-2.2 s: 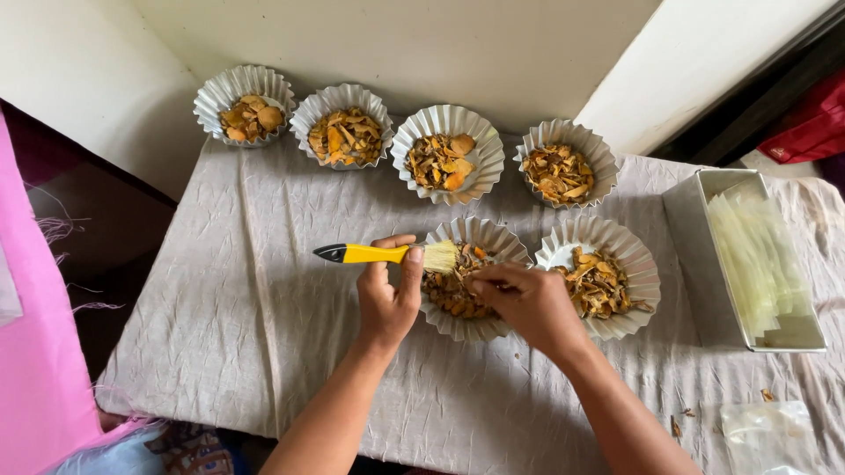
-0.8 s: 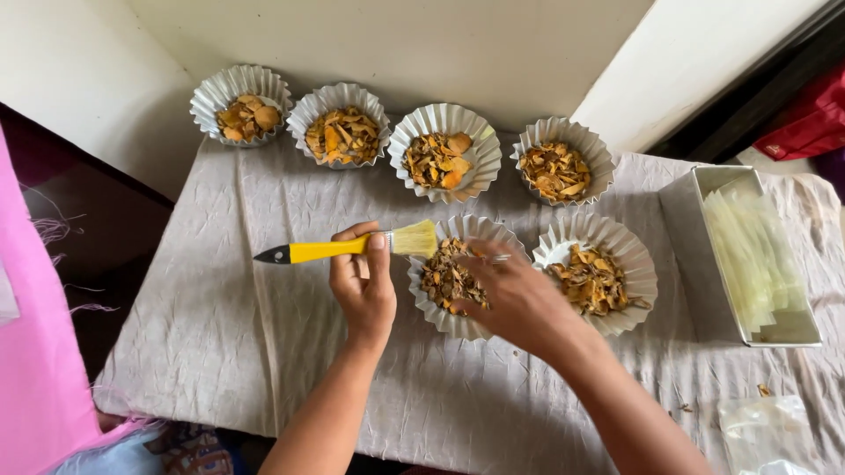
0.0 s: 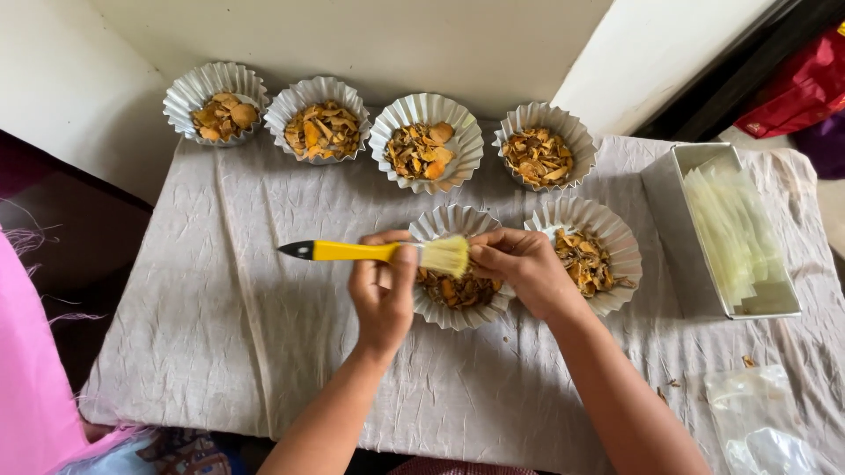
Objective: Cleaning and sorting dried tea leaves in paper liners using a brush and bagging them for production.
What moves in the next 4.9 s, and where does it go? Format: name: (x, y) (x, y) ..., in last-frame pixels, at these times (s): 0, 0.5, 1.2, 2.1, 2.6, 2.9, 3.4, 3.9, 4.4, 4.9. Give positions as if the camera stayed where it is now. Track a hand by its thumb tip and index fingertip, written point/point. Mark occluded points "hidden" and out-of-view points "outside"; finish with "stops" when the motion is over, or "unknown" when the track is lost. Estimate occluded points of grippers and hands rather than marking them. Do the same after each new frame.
yellow-handled paintbrush: (375, 252) (357, 247) (365, 242) (377, 252) (371, 251) (362, 252) (370, 258) (383, 254) (376, 249) (361, 252)
pinch of dried leaves: (473, 253) (514, 256) hidden hidden hidden hidden hidden hidden hidden hidden
pinch of dried leaves: hidden hidden (447, 276) (470, 257) (585, 262) hidden hidden hidden hidden hidden
pinch of dried leaves: hidden hidden hidden hidden hidden hidden (461, 268) (475, 259) (585, 254) hidden
left hand: (410, 248)/(410, 238) (398, 247)/(397, 236) (393, 238)/(391, 227) (409, 251)/(409, 241) (403, 249)/(402, 237) (397, 247)/(395, 234) (409, 255)/(409, 244) (418, 252)/(418, 242) (406, 248)/(405, 235) (392, 242)/(387, 226)
right hand: (471, 251)/(465, 245) (521, 257)/(519, 249) (448, 290)/(447, 267) (474, 257)/(473, 247) (566, 253)/(569, 248) (474, 299)/(481, 277) (466, 273)/(460, 262) (472, 252)/(467, 242) (588, 253)/(582, 250) (427, 287)/(436, 250)

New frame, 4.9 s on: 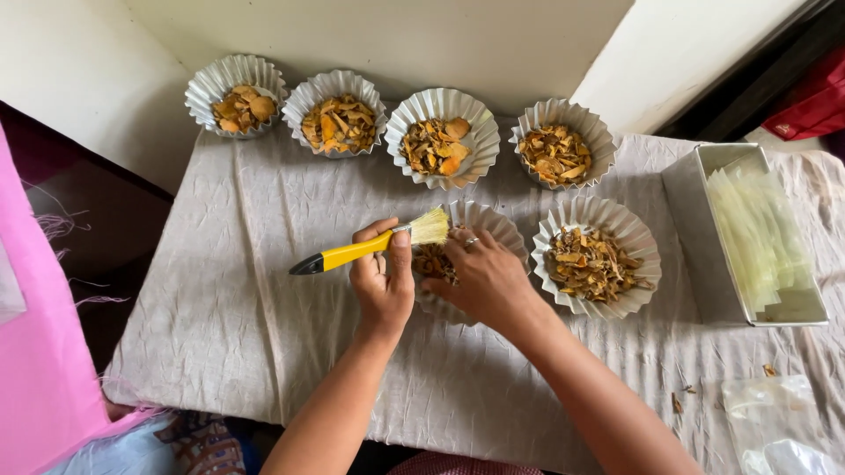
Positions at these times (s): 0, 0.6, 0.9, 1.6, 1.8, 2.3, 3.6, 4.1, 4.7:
yellow-handled paintbrush: (371, 245) (397, 239) (394, 229) (369, 225) (365, 223) (358, 220) (388, 230) (362, 230) (368, 231)
pinch of dried leaves: hidden (482, 242) (482, 247) (602, 256) hidden hidden hidden hidden hidden
pinch of dried leaves: hidden hidden hidden hidden hidden hidden (476, 241) (523, 249) (602, 252)
left hand: (402, 236)/(397, 220) (428, 236)/(426, 224) (431, 229)/(431, 217) (401, 224)/(399, 212) (398, 221)/(396, 209) (388, 216)/(387, 206) (421, 232)/(420, 221) (394, 226)/(395, 217) (399, 230)/(399, 217)
right hand: (436, 282)/(446, 245) (475, 231)/(468, 223) (476, 235)/(470, 226) (579, 253)/(579, 244) (500, 281)/(498, 260) (437, 274)/(447, 229) (475, 232)/(469, 225) (528, 246)/(524, 237) (602, 261)/(601, 229)

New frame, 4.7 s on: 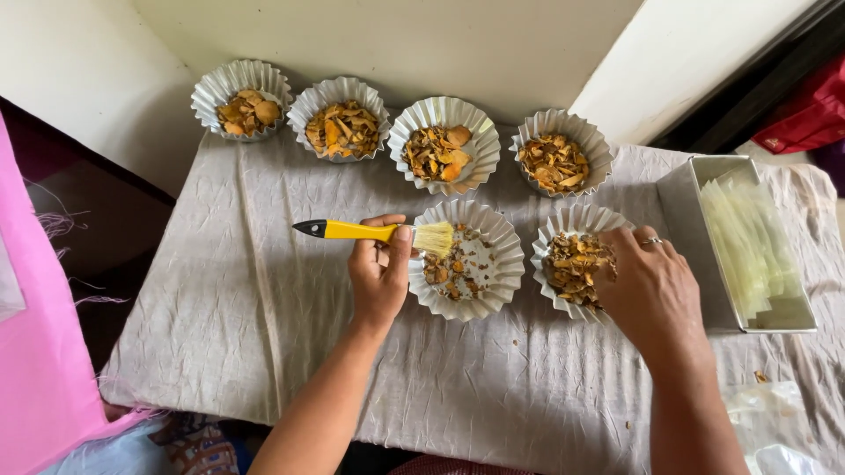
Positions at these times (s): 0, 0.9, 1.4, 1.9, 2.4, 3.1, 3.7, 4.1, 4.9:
yellow-handled paintbrush: (374, 234) (373, 231) (373, 231) (373, 234) (405, 259) (394, 247) (387, 236) (387, 235) (403, 250)
pinch of dried leaves: hidden hidden (450, 275) (448, 272) (482, 252) (606, 263) hidden hidden hidden
pinch of dried leaves: hidden hidden hidden hidden hidden hidden hidden (453, 273) (486, 251)
left hand: (404, 233)/(404, 221) (398, 228)/(394, 214) (400, 230)/(396, 215) (398, 233)/(397, 218) (435, 260)/(437, 248) (423, 248)/(423, 233) (415, 234)/(414, 222) (414, 235)/(414, 223) (430, 251)/(433, 238)
right hand: (601, 267)/(600, 237) (443, 286)/(446, 274) (465, 281)/(454, 257) (452, 275)/(451, 266) (483, 243)/(474, 242) (591, 254)/(593, 243) (467, 277)/(465, 258) (460, 283)/(456, 274) (484, 246)/(481, 238)

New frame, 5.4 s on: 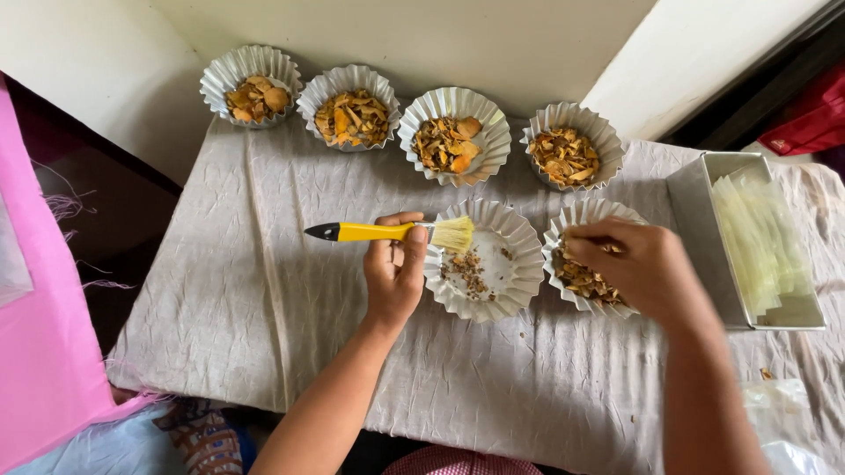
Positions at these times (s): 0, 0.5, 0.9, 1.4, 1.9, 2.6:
pinch of dried leaves: hidden hidden hidden hidden (490, 245) (622, 259)
right hand: (572, 253)/(569, 237) (577, 257)/(572, 253) (482, 282)/(480, 274) (466, 291)/(465, 280) (484, 252)/(482, 244) (612, 253)/(604, 241)

